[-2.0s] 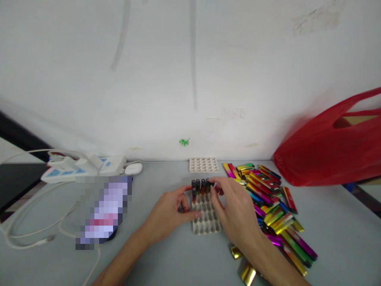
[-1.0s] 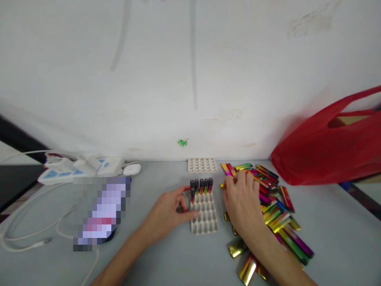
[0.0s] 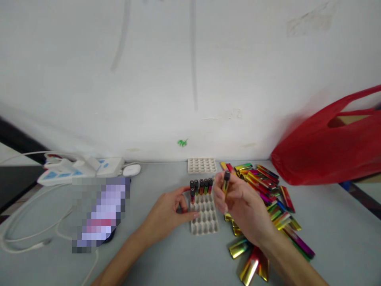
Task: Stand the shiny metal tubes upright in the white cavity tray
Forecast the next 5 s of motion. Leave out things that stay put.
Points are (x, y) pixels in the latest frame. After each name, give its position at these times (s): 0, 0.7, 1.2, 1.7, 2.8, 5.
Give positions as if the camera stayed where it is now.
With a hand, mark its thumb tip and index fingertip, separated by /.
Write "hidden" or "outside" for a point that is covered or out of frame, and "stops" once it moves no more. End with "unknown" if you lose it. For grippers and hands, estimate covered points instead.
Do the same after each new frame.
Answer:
shiny gold metal tube: (226, 183) (228, 189) (228, 188) (229, 190) (221, 191) (216, 197)
right hand: (225, 193)/(218, 182) (228, 189)/(231, 198) (226, 188)/(231, 198) (228, 173)/(228, 197) (222, 176)/(219, 203) (213, 184)/(221, 212)

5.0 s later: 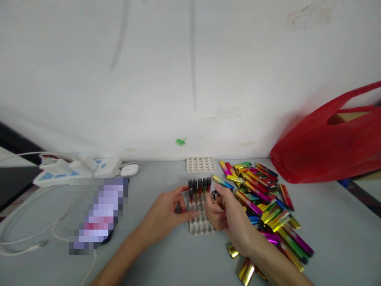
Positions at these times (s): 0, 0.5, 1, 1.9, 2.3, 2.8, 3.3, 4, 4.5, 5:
shiny gold metal tube: (215, 197) (213, 201) (217, 201) (198, 196) stops
left hand: (199, 213)/(193, 190) (197, 213)/(192, 190) (198, 214)/(192, 191) (201, 213)/(193, 192) (199, 214)/(194, 190) (200, 213)/(193, 194) (199, 214)/(185, 214) (199, 214)/(190, 207) (199, 215)/(191, 202) (197, 213)/(182, 215)
right hand: (211, 184)/(219, 212) (210, 189)/(216, 213) (216, 181)/(209, 205) (198, 201)/(193, 192) (198, 199)/(193, 191) (213, 186)/(209, 181) (228, 185)/(224, 185) (220, 182)/(220, 182) (222, 172)/(222, 175) (224, 169)/(225, 199)

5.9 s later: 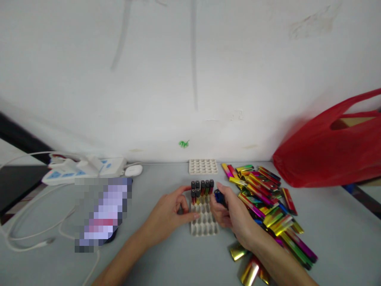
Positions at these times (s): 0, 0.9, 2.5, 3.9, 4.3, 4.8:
blue and gold metal tube: (220, 198) (222, 199) (216, 200) (204, 195) stops
right hand: (213, 185)/(221, 209) (215, 188)/(222, 209) (217, 183)/(208, 201) (205, 198)/(201, 190) stops

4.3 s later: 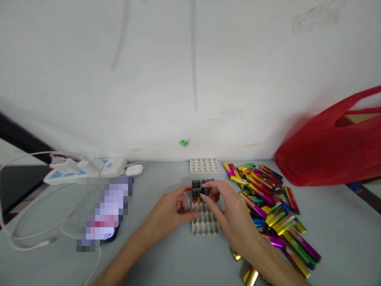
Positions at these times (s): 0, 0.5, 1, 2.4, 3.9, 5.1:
orange-gold metal tube: (239, 180) (239, 180) (239, 180) (226, 182) (229, 185) (229, 186)
right hand: (205, 195)/(202, 188) (206, 195)/(202, 188) (207, 194)/(204, 186) (228, 184)/(221, 181) (230, 171)/(216, 184) (229, 171)/(229, 204)

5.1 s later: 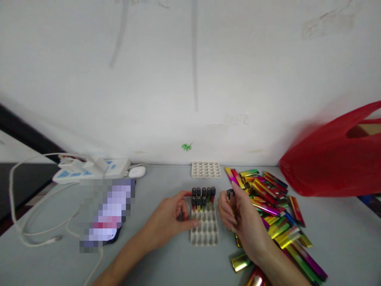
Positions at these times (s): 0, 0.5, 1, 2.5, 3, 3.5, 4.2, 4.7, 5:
orange-gold metal tube: (230, 196) (232, 195) (226, 203) hidden hidden hidden (213, 203) stops
right hand: (230, 179)/(230, 213) (230, 181)/(233, 213) (225, 186)/(230, 221) unknown

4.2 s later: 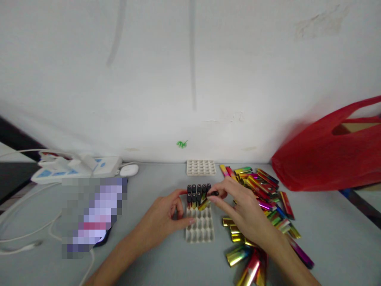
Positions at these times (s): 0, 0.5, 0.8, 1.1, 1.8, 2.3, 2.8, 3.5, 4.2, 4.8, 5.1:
magenta and gold metal tube: (225, 172) (225, 172) (225, 172) (225, 172) (225, 173) (224, 182) (221, 188) (220, 187) (228, 189) (228, 193) (227, 194)
right hand: (211, 198)/(210, 198) (214, 204)/(207, 202) (212, 203)/(208, 204) (208, 204)/(205, 199) (225, 186)/(221, 178) (226, 189)/(221, 181) (227, 189)/(222, 189) (220, 177)/(221, 182) (215, 184)/(221, 199) (228, 174)/(229, 205) (225, 178)/(227, 208)

